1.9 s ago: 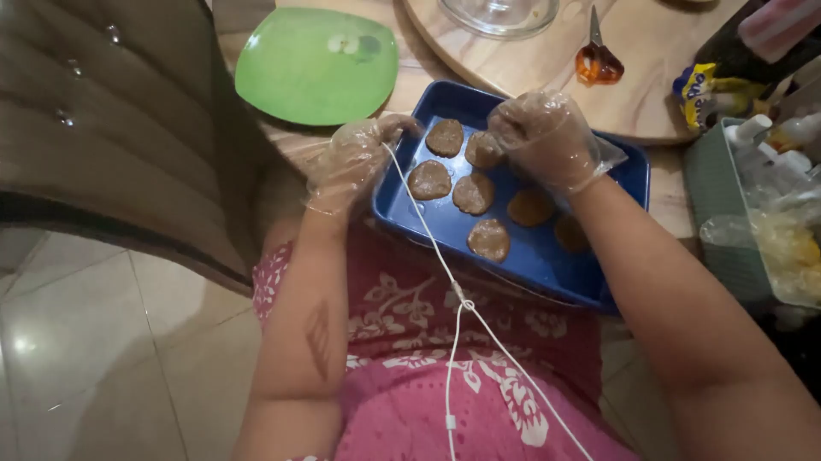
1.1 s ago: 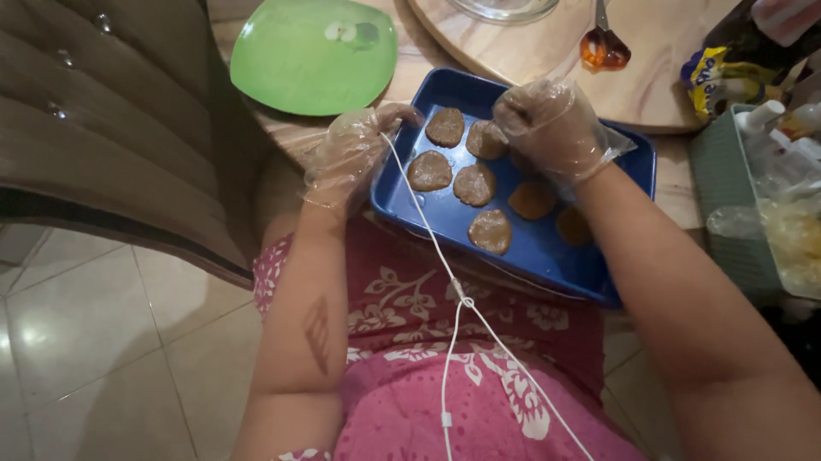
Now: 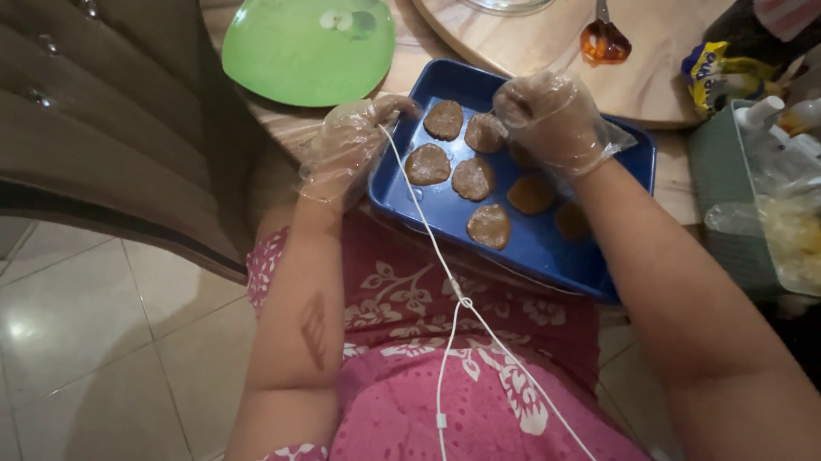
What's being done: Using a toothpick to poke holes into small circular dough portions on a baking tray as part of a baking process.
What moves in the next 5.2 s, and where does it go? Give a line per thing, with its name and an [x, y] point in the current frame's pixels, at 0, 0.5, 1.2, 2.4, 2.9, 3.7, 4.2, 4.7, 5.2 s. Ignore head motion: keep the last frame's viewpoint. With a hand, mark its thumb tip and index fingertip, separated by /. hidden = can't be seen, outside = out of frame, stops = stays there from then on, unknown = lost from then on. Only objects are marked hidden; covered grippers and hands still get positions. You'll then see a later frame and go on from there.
right hand: [523, 106]/[525, 121] [520, 107]/[523, 120] [507, 91]/[511, 105] [522, 101]/[527, 121] [515, 97]/[515, 121] [518, 103]/[521, 119] [520, 106]/[533, 129] [523, 103]/[524, 127] [519, 113]/[529, 133]

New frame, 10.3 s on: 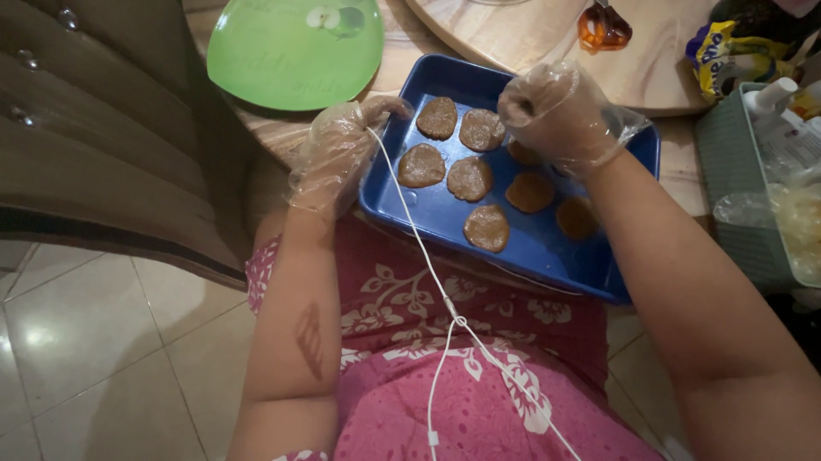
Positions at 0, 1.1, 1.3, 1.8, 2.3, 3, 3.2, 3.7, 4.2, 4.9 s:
right hand: [519, 102]/[525, 124] [519, 93]/[519, 117] [526, 104]/[530, 119] [519, 101]/[522, 124] [522, 106]/[521, 121] [515, 97]/[515, 120] [517, 100]/[516, 121] [526, 98]/[525, 118] [512, 98]/[509, 115] [511, 84]/[521, 113]

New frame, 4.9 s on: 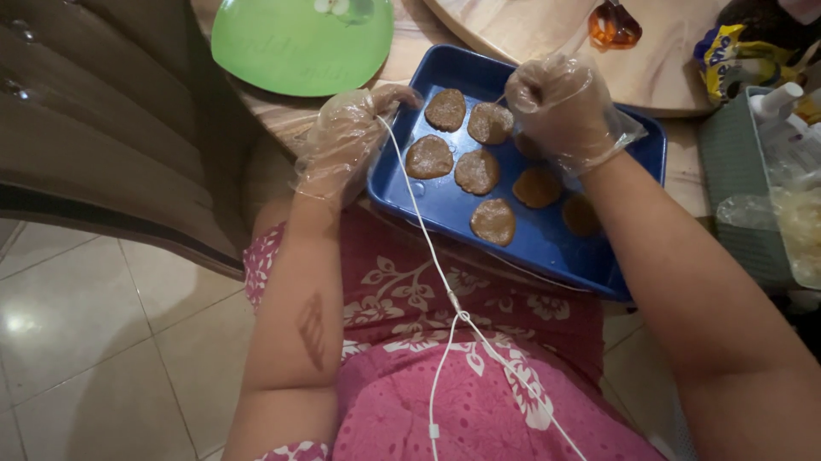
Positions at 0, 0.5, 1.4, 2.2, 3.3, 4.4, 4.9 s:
left hand: [401, 99]/[414, 108] [403, 95]/[415, 112] [410, 83]/[430, 96] [407, 97]/[425, 99] [400, 108]/[417, 103] [403, 100]/[417, 118] [402, 104]/[417, 114]
right hand: [525, 79]/[534, 108] [530, 89]/[535, 114] [501, 98]/[510, 97] [515, 83]/[523, 95] [506, 92]/[521, 99] [520, 86]/[523, 111] [522, 89]/[526, 114]

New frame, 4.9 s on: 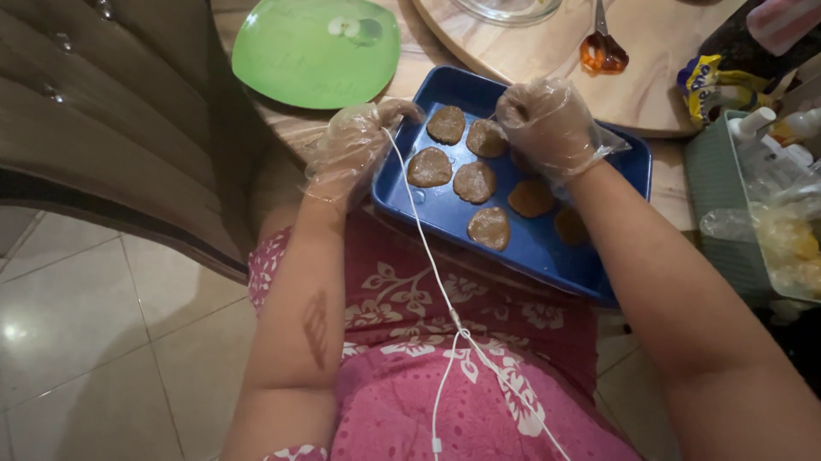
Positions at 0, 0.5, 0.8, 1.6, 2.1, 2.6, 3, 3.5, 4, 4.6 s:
thin wooden toothpick: [493, 118] [495, 114] [495, 118] [499, 118] [501, 119] [505, 121] [506, 124] [507, 128] stops
left hand: [405, 115]/[418, 125] [401, 111]/[417, 123] [401, 112]/[418, 123] [405, 108]/[417, 105] [399, 110]/[419, 106] [403, 116]/[418, 115] [408, 117]/[421, 124] stops
right hand: [516, 105]/[519, 128] [519, 99]/[521, 124] [517, 105]/[515, 126] [506, 106]/[512, 112] [512, 100]/[521, 108] [518, 103]/[523, 113] [528, 104]/[527, 125] [529, 109]/[535, 129] [536, 112]/[533, 129] [536, 111]/[536, 131]

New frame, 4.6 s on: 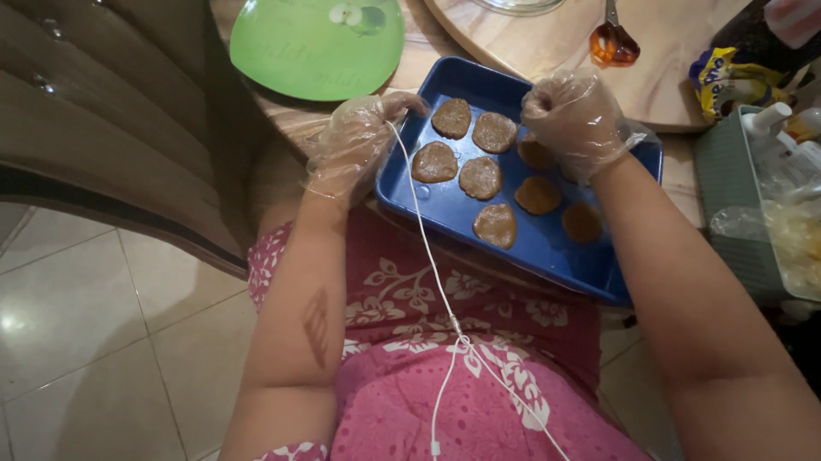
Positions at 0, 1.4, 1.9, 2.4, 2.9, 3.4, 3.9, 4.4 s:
right hand: [544, 104]/[544, 125] [541, 103]/[535, 121] [543, 94]/[546, 116] [539, 107]/[534, 122] [541, 94]/[534, 110] [518, 98]/[528, 113] [535, 90]/[538, 104] [521, 96]/[526, 109]

